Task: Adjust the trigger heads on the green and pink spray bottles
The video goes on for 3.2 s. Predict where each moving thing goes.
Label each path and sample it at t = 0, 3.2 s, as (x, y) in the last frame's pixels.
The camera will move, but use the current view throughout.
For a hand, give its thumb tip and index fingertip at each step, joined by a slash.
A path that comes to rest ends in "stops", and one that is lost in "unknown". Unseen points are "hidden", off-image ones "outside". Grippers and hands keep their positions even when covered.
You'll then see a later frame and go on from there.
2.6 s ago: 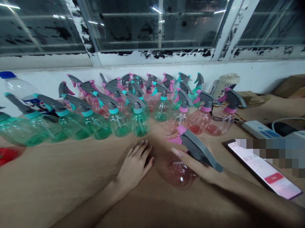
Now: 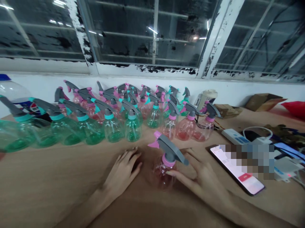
pink spray bottle with grey trigger head: (166, 167) (153, 127)
left hand: (139, 163)/(141, 156) (54, 162)/(53, 150)

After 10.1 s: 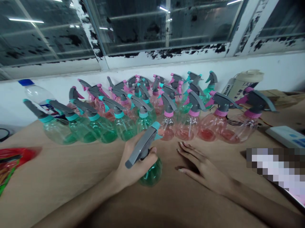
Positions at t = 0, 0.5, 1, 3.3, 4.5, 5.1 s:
green spray bottle with grey trigger head: (149, 165) (149, 166) (150, 166) hidden (33, 131) (33, 131)
green spray bottle with grey trigger head: (56, 128) (56, 128) (56, 128) (56, 128) (36, 164) (96, 211)
left hand: (153, 148)/(149, 150) (159, 146)/(155, 149) (163, 152)/(160, 138) unknown
right hand: (182, 170)/(179, 150) (182, 170)/(178, 150) (182, 170)/(178, 150) (191, 168)/(184, 153) (185, 171)/(180, 154) (181, 168)/(178, 152)

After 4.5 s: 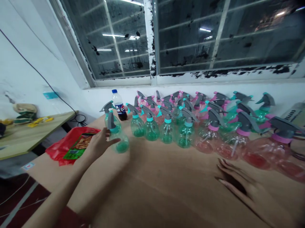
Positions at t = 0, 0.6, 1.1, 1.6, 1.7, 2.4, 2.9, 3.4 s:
green spray bottle with grey trigger head: (118, 137) (165, 174) (179, 172) (192, 171) stops
left hand: (121, 137)/(114, 133) (166, 185)/(164, 140) unknown
right hand: (227, 184)/(220, 167) (222, 180)/(217, 164) stops

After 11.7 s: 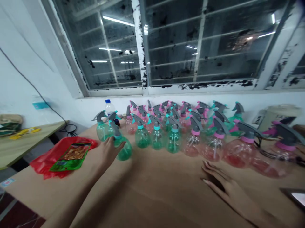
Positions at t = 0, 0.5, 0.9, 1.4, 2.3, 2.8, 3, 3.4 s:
green spray bottle with grey trigger head: (122, 145) (148, 160) (186, 183) (188, 185) (189, 188) stops

